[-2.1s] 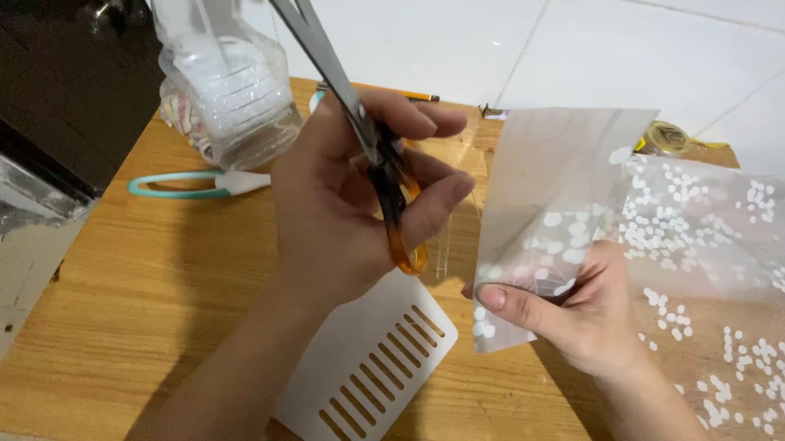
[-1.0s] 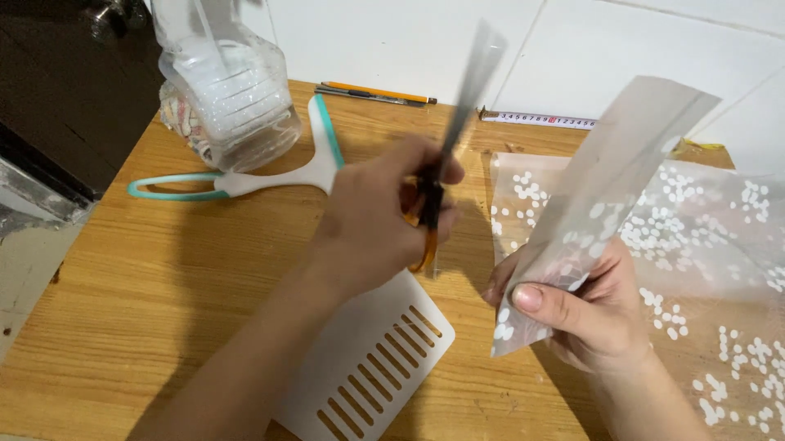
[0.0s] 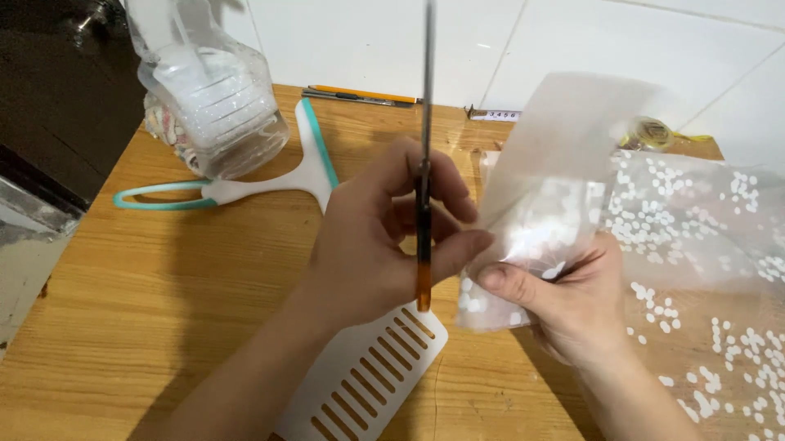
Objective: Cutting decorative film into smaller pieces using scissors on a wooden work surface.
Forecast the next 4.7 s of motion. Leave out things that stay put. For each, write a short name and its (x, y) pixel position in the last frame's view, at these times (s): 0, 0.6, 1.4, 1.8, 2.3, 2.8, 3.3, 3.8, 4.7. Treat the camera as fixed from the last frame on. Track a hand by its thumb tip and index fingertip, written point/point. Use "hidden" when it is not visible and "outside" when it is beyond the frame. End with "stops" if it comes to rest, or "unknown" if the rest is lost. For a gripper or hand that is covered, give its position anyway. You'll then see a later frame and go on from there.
scissors with orange and black handles: (424, 172) (268, 111) (406, 161) (360, 136) (407, 169) (450, 209) (453, 205) (402, 178) (375, 146)
long frosted film strip: (552, 190) (421, 91) (512, 163) (437, 119) (435, 312) stops
small leaf-patterned film pieces: (521, 269) (535, 250) (532, 239) (545, 217) (555, 221) (554, 243) (572, 229) (533, 229) (511, 202)
left hand: (487, 239)/(452, 202) (379, 132)/(311, 107) (464, 210)/(437, 183) (387, 175)/(380, 154) (456, 205)/(431, 173) (508, 266)/(467, 228) (513, 271)/(476, 232) (474, 210)/(435, 196) (447, 187)/(399, 163)
right hand: (484, 280)/(497, 252) (527, 236)/(522, 293) (543, 214)/(503, 223) (564, 197)/(519, 250) (574, 184)/(536, 251) (598, 203)/(509, 170) (663, 180)/(619, 128) (770, 202)/(632, 177) (551, 204)/(566, 172)

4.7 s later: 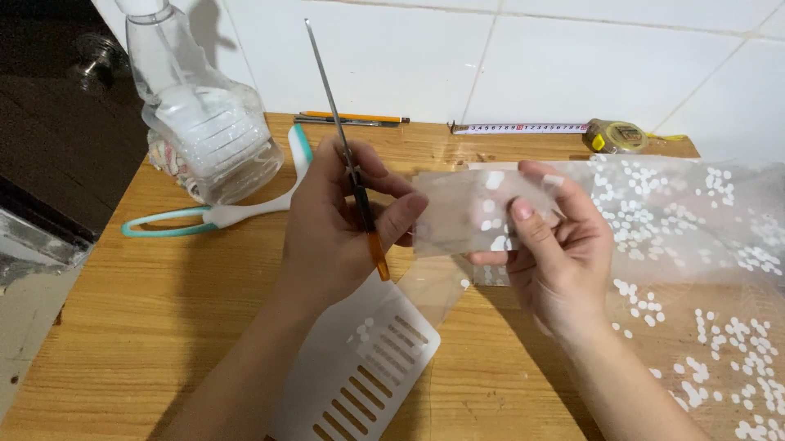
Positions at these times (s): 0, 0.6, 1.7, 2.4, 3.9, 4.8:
scissors with orange and black handles: (352, 168) (359, 174) (339, 169) (344, 173) (344, 179) (339, 181)
small leaf-patterned film pieces: (481, 211) (489, 207) (493, 212) (483, 250) (468, 253) (473, 257)
left hand: (419, 201)/(375, 182) (424, 218)/(384, 192) (426, 216)/(373, 177) (419, 232)/(377, 177) (423, 228)/(383, 188) (424, 220)/(381, 184)
right hand: (520, 210)/(532, 180) (530, 212)/(536, 168) (541, 210)/(521, 233) (574, 183)/(428, 223) (522, 222)/(412, 230) (532, 233)/(422, 235)

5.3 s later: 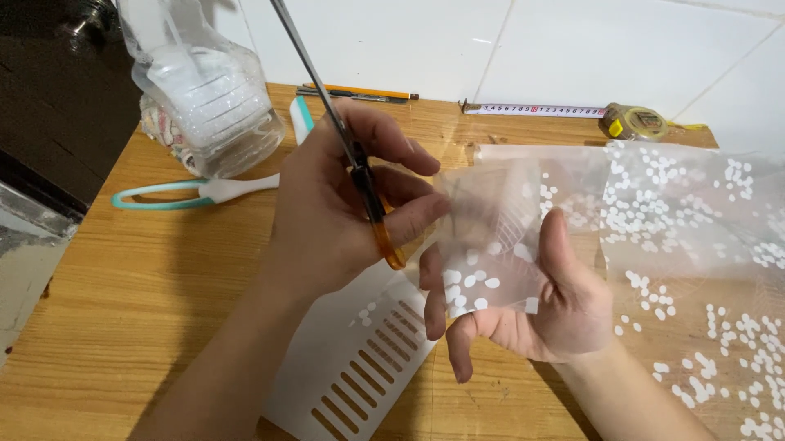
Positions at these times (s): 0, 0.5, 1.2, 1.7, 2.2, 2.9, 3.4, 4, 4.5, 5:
scissors with orange and black handles: (352, 154) (350, 151) (356, 155) (355, 146) (343, 140) (400, 188) (408, 211) (407, 217) stops
small leaf-patterned film pieces: (491, 241) (488, 241) (478, 229) (480, 229) (486, 192) (532, 173) (526, 181) stops
left hand: (440, 207)/(398, 155) (439, 205)/(395, 155) (439, 201)/(396, 162) (435, 200)/(400, 158) (428, 181)/(390, 158) (407, 236)/(415, 212) (407, 252)/(420, 235) (406, 251)/(416, 247) (405, 259)/(416, 254) (407, 258)/(406, 261)
right hand: (556, 216)/(432, 211) (551, 213)/(431, 211) (474, 245)/(424, 221) (478, 240)/(428, 234) (488, 220)/(480, 223) (540, 195)/(537, 202) (537, 200)/(535, 211) (532, 203)/(532, 211) stops

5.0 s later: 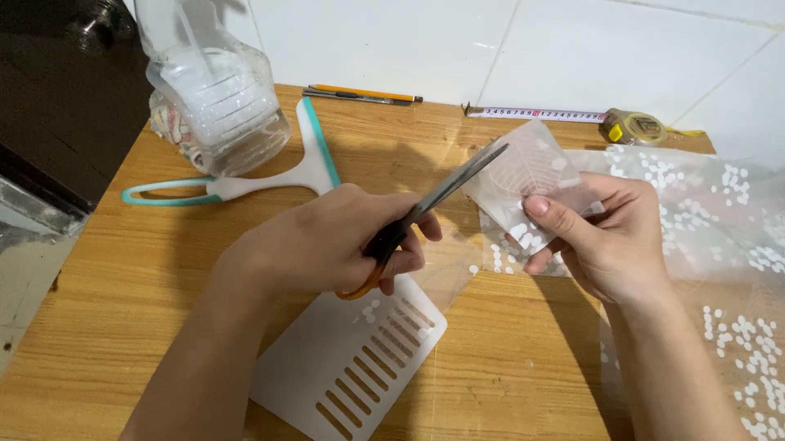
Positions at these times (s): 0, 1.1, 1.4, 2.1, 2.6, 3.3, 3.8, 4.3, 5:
scissors with orange and black handles: (415, 214) (415, 218) (415, 215) (418, 213) (419, 211) (405, 168) (397, 170) (406, 178) (423, 186)
small leaf-patterned film pieces: (525, 185) (515, 190) (509, 193) (506, 196) (505, 199) (517, 223) (543, 224) (548, 242) (539, 259)
left hand: (414, 254)/(413, 257) (424, 265)/(434, 249) (423, 252)/(430, 253) (427, 253)/(435, 245) (425, 245)/(434, 245) (462, 223)/(451, 182) (470, 226)/(453, 179) (468, 238)/(457, 184) (477, 250)/(470, 197)
right hand: (532, 206)/(534, 216) (522, 210)/(522, 218) (515, 214)/(517, 223) (509, 217)/(512, 226) (506, 220)/(509, 222) (520, 244)/(515, 239) (566, 228)/(568, 224) (652, 160)/(494, 211) (573, 234)/(480, 261)

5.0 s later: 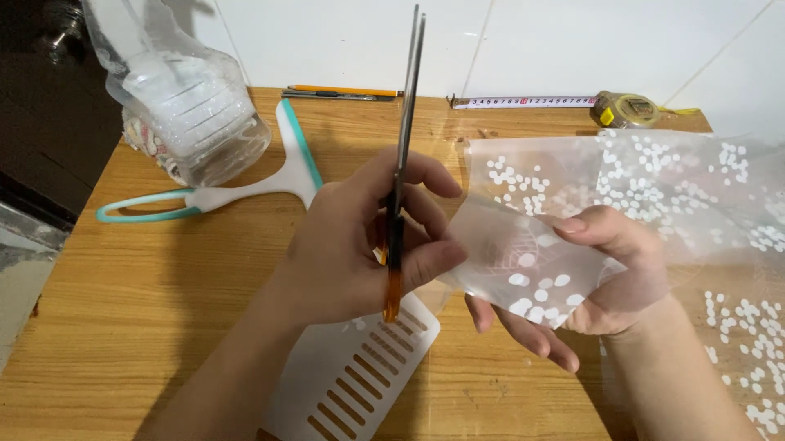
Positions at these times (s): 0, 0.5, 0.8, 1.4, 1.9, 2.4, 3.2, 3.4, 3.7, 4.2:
scissors with orange and black handles: (397, 190) (337, 160) (349, 164) (345, 176) (403, 209) (391, 191) (411, 202) (408, 199) (399, 194) (398, 205)
small leaf-patterned film pieces: (525, 260) (493, 194) (496, 188) (506, 175) (546, 180) (559, 177) (534, 195) (532, 200) (525, 212) (521, 221)
thin film sliver: hidden (281, 63) (297, 53) (285, 200) (276, 309) stops
left hand: (458, 254)/(448, 199) (421, 191)/(387, 156) (431, 199)/(398, 162) (430, 188)/(387, 168) (478, 225)/(439, 202) (463, 213)/(432, 188) (473, 234)/(445, 211) (472, 229)/(440, 202) (471, 222)/(438, 207) (472, 229)/(438, 209)
right hand: (560, 231)/(466, 263) (538, 178)/(483, 218) (515, 210)/(513, 217) (512, 228)/(508, 216) (504, 203)/(506, 206) (516, 202)/(531, 221) (493, 213)/(489, 236) (490, 212)/(492, 243) (483, 228)/(486, 239) (483, 238)/(489, 254)

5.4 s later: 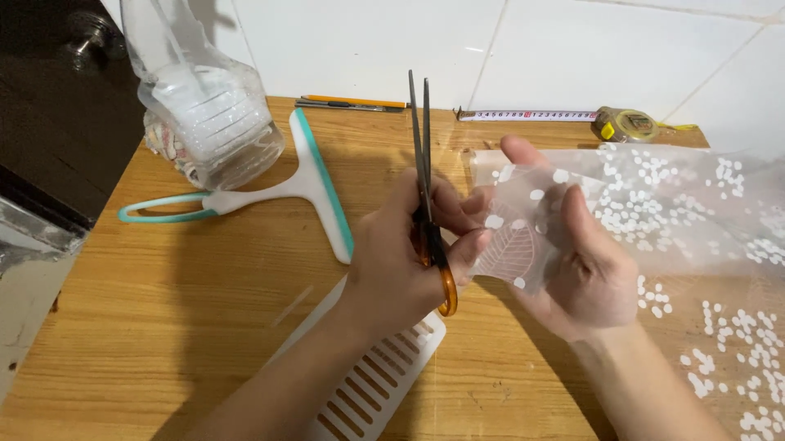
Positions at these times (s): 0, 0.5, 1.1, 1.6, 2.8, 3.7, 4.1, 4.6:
scissors with orange and black handles: (427, 208) (434, 211) (408, 195) (410, 198) (430, 227) (383, 187) (378, 183) (368, 178)
small leaf-patterned film pieces: (525, 227) (528, 223) (517, 188) (531, 197) (484, 235) (492, 222) (499, 224) (500, 223)
left hand: (485, 237)/(453, 217) (485, 240)/(457, 208) (471, 221)/(435, 199) (473, 227)/(439, 200) (427, 239)/(439, 208) (454, 216)/(417, 195) (454, 201)/(420, 179) (444, 195)/(406, 169)
right hand: (569, 191)/(509, 149) (589, 184)/(530, 141) (542, 206)/(540, 175) (543, 195)/(524, 228) (489, 241)/(474, 241) (476, 246)/(470, 249) (473, 240)/(465, 239) (474, 239)/(462, 241)

